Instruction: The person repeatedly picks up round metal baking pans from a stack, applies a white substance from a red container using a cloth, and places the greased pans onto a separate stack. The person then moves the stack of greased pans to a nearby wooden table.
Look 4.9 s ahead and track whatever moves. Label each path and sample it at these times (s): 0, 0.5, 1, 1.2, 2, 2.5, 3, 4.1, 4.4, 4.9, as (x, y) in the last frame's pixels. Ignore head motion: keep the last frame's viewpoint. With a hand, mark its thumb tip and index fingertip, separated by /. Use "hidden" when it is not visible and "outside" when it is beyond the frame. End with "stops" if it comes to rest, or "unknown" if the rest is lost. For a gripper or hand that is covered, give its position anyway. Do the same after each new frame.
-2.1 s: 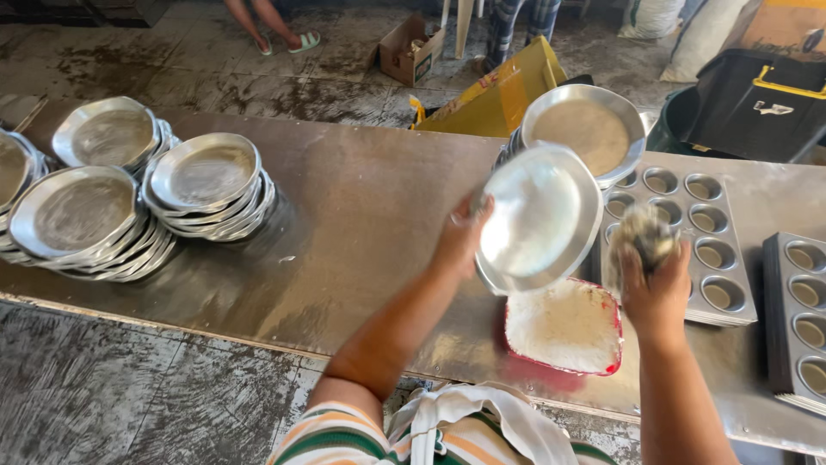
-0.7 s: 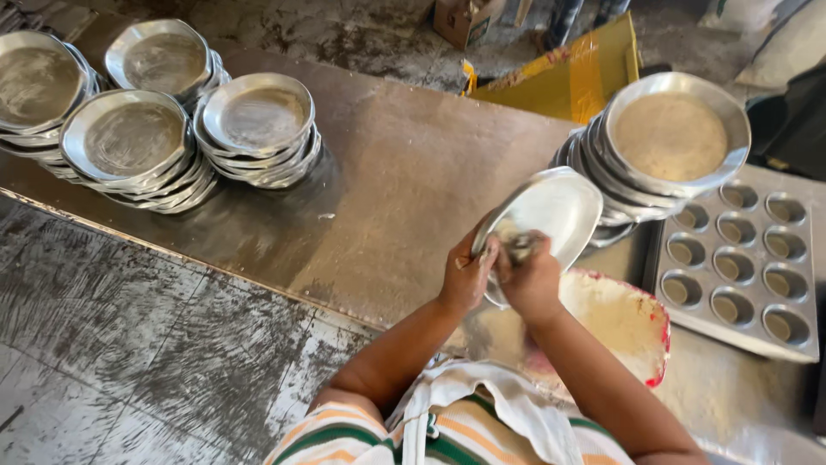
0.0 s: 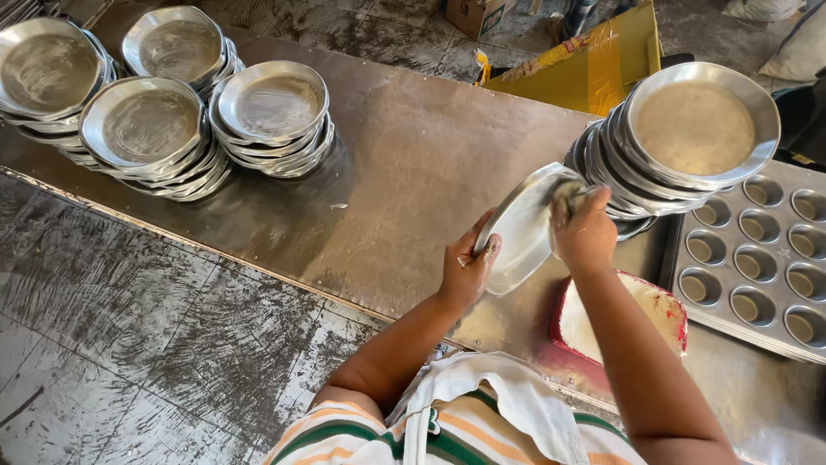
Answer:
greasy cloth: (568, 201) (513, 238) (503, 301) (532, 288) (597, 317) (605, 290) (726, 254) (645, 203) (644, 215) (641, 212)
round metal baking pan: (529, 229) (523, 222) (489, 222) (426, 239) (400, 195) stops
round metal baking pan: (702, 125) (702, 125) (702, 125) (702, 125) (702, 125) (745, 50) (753, 46) (627, 200) (626, 200) (609, 220)
left hand: (499, 239)/(497, 211) (485, 237)/(483, 212) (456, 238)/(452, 221) (386, 246)/(382, 240) (609, 108)/(596, 91) (626, 98)/(608, 86) (620, 116)/(617, 93) (565, 225)/(570, 196) (560, 224)/(563, 193) (567, 232)/(571, 206)
right hand: (557, 201)/(591, 198) (503, 238)/(527, 228) (487, 278)/(503, 264) (532, 282)/(523, 271) (604, 331)/(601, 302) (611, 301)/(611, 282) (711, 257)/(733, 250) (621, 203)/(660, 202) (625, 211)/(664, 215) (627, 202)/(664, 202)

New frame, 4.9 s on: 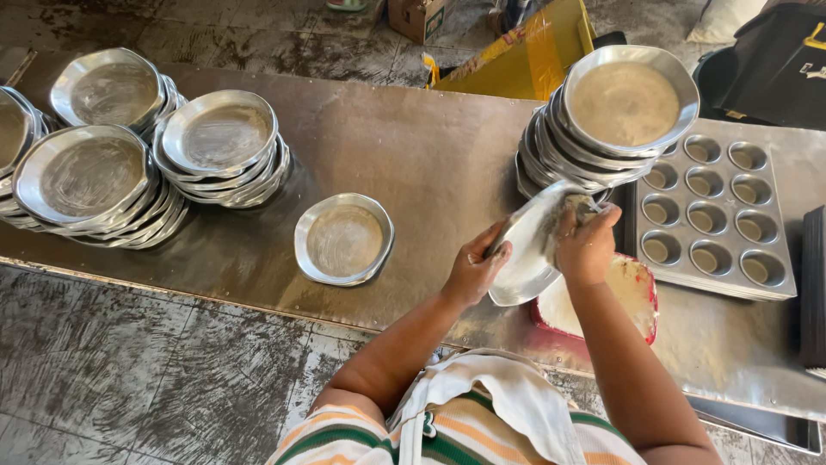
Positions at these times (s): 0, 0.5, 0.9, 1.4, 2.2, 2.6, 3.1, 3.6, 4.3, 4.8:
greasy cloth: (580, 212) (561, 208) (505, 226) (557, 264) (534, 259) (517, 254) (569, 216) (515, 178) (484, 160) (408, 260)
round metal baking pan: (536, 244) (521, 230) (469, 232) (321, 227) (325, 195) stops
round metal baking pan: (631, 101) (631, 101) (631, 101) (631, 101) (631, 101) (565, 61) (570, 37) (539, 152) (451, 191) (414, 241)
left hand: (512, 245)/(510, 217) (490, 241)/(489, 211) (436, 237)/(430, 213) (277, 234)/(277, 232) (487, 98)/(475, 81) (519, 70)/(505, 60) (532, 33)/(523, 22) (498, 169)/(497, 140) (424, 213)/(412, 183) (391, 262)/(379, 235)
right hand: (564, 204)/(598, 199) (554, 210)/(583, 204) (505, 233)/(528, 218) (540, 256)/(557, 233) (549, 267)/(537, 248) (535, 263)/(524, 244) (561, 220)/(573, 212) (515, 185)/(539, 166) (475, 164)/(503, 151) (401, 257)/(419, 235)

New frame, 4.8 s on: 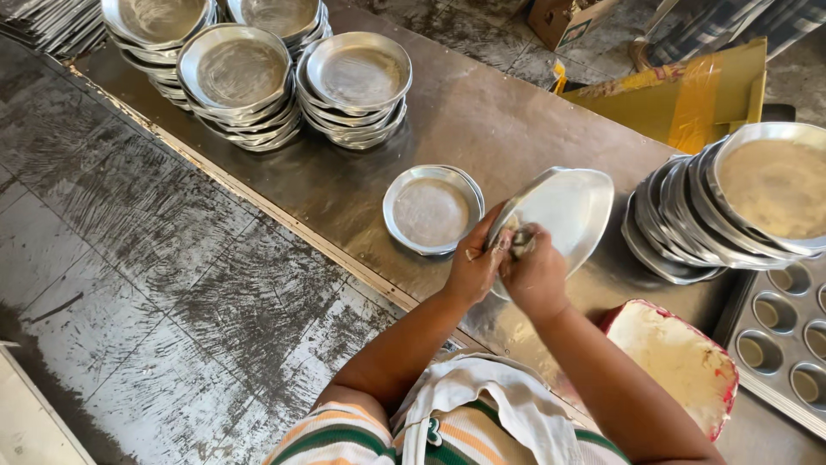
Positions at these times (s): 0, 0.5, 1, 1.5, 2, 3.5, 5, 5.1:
greasy cloth: (519, 242) (417, 235) (241, 400) outside outside (447, 244) (547, 256) (553, 254)
round metal baking pan: (552, 226) (356, 269) outside outside outside (327, 179) (383, 87) (383, 87)
round metal baking pan: (778, 187) hidden hidden hidden hidden hidden (676, 83) (684, 77)
left hand: (506, 237)/(503, 205) (356, 304)/(329, 280) outside outside outside (308, 181)/(304, 173) (622, 52)/(605, 37) (636, 39)/(619, 33)
right hand: (513, 236)/(542, 221) (413, 243)/(442, 214) (224, 417)/(226, 368) outside outside (433, 249)/(448, 240) (564, 269)/(561, 256) (568, 269)/(566, 255)

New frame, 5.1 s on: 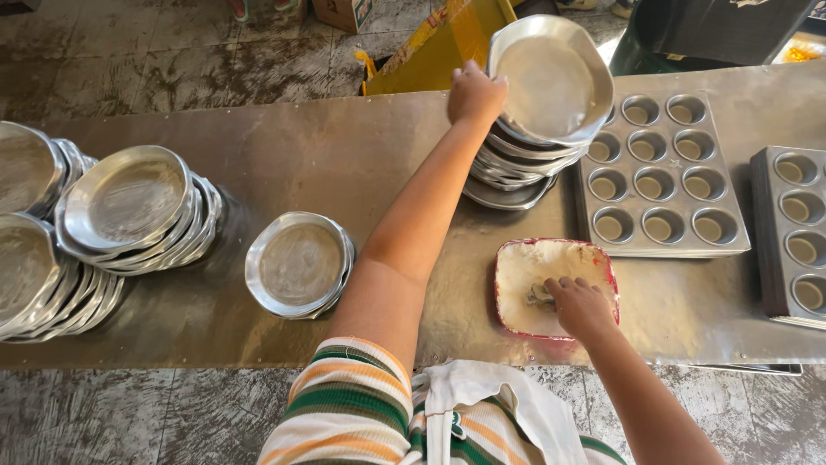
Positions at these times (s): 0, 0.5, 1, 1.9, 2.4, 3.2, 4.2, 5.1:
greasy cloth: (541, 294) (625, 215) (575, 211) (501, 252) (474, 299) (544, 298) (534, 309) (614, 216)
round metal baking pan: (550, 81) (556, 186) (539, 261) (514, 275) (476, 273) (322, 279) (318, 294) (318, 294)
round metal baking pan: hidden (561, 120) (561, 120) (561, 120) (561, 120) (561, 120) (541, 126) (540, 165)
left hand: (502, 77)/(481, 75) (505, 162)/(501, 148) (515, 245)/(516, 208) (481, 259)/(481, 228) (449, 258)/(443, 230) (290, 272)/(292, 268) (490, 133)/(470, 116) (486, 137)/(484, 106)
right hand: (564, 303)/(552, 289) (609, 228)/(641, 216) (550, 209)/(591, 198) (494, 249)/(541, 237) (457, 303)/(481, 284) (532, 301)/(553, 272) (540, 316)/(534, 300) (608, 223)/(637, 212)

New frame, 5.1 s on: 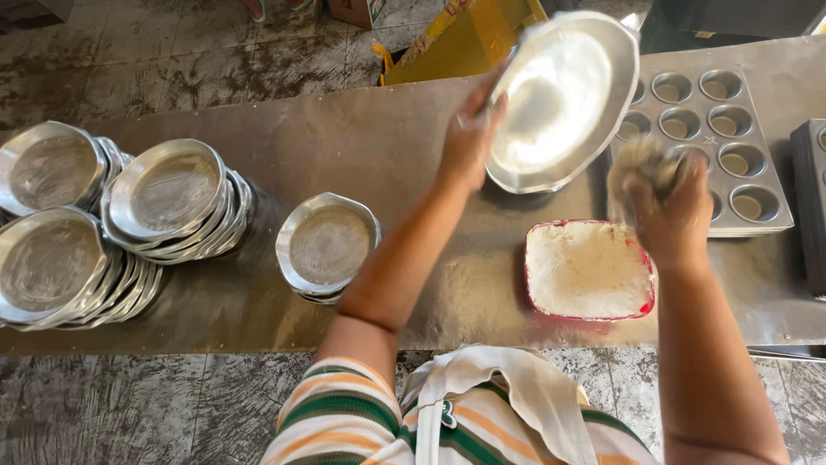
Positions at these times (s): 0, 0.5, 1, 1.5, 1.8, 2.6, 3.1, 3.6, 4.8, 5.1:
greasy cloth: (643, 173) (585, 159) (567, 181) (504, 227) (547, 208) (475, 244) (627, 244) (576, 298) (625, 175) (514, 253)
round metal baking pan: (561, 103) (535, 222) (516, 226) (523, 226) (497, 225) (452, 232) (349, 235) (357, 251) stops
round metal baking pan: hidden (598, 101) (598, 101) (598, 101) (598, 101) (598, 101) (598, 101) (598, 101) (575, 225) (559, 211)
left hand: (505, 98)/(502, 67) (502, 221)/(496, 183) (476, 227)/(466, 198) (483, 231)/(473, 199) (470, 231)/(456, 203) (415, 235)/(410, 219) (308, 249)/(294, 247) (509, 112)/(490, 103) (528, 221)/(526, 187) (505, 217)/(503, 186)
right hand: (637, 181)/(668, 167) (561, 168)/(600, 160) (545, 189)/(590, 175) (492, 228)/(531, 207) (536, 201)/(581, 181) (469, 252)/(493, 229) (613, 240)/(644, 213) (594, 300)/(571, 280) (598, 186)/(645, 173) (511, 267)/(529, 240)

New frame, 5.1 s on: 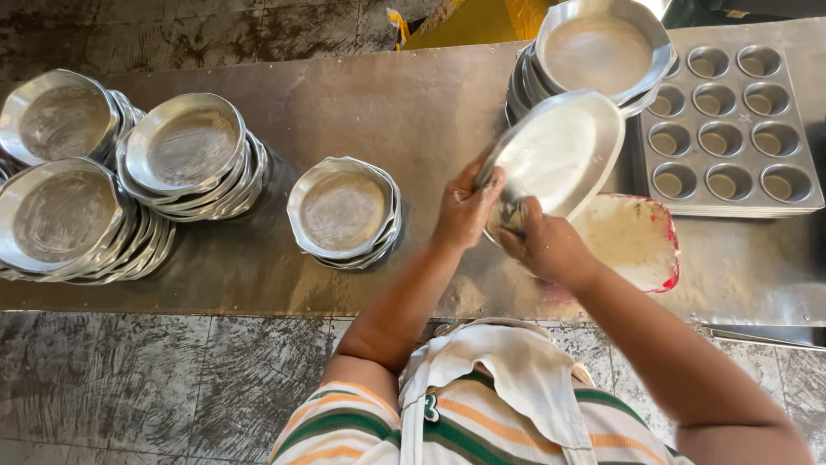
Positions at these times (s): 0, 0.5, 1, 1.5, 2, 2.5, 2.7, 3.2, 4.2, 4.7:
greasy cloth: (511, 217) (586, 164) (565, 153) (524, 181) (556, 249) (611, 243) (593, 274) (583, 272) (589, 175) (559, 203)
round metal baking pan: (555, 165) (546, 171) (553, 178) (531, 189) (334, 194) (358, 182) stops
round metal baking pan: (603, 50) (603, 50) (603, 50) (603, 50) (603, 50) (603, 50) (603, 50) (570, 49) (584, 155) (546, 163)
left hand: (502, 177)/(500, 144) (501, 189)/(498, 151) (517, 195)/(513, 162) (495, 204)/(491, 175) (297, 208)/(290, 198) (309, 214)/(255, 215) (391, 156)/(359, 134) (515, 72)/(495, 62) (527, 180)/(525, 144) (495, 188)/(488, 153)
right hand: (508, 230)/(527, 204) (567, 161)/(626, 149) (535, 160)/(579, 136) (505, 191)/(539, 167) (543, 247)/(565, 225) (609, 258)/(611, 233) (598, 284)/(588, 257) (588, 277)/(576, 255) (576, 174)/(612, 157) (553, 200)/(572, 187)

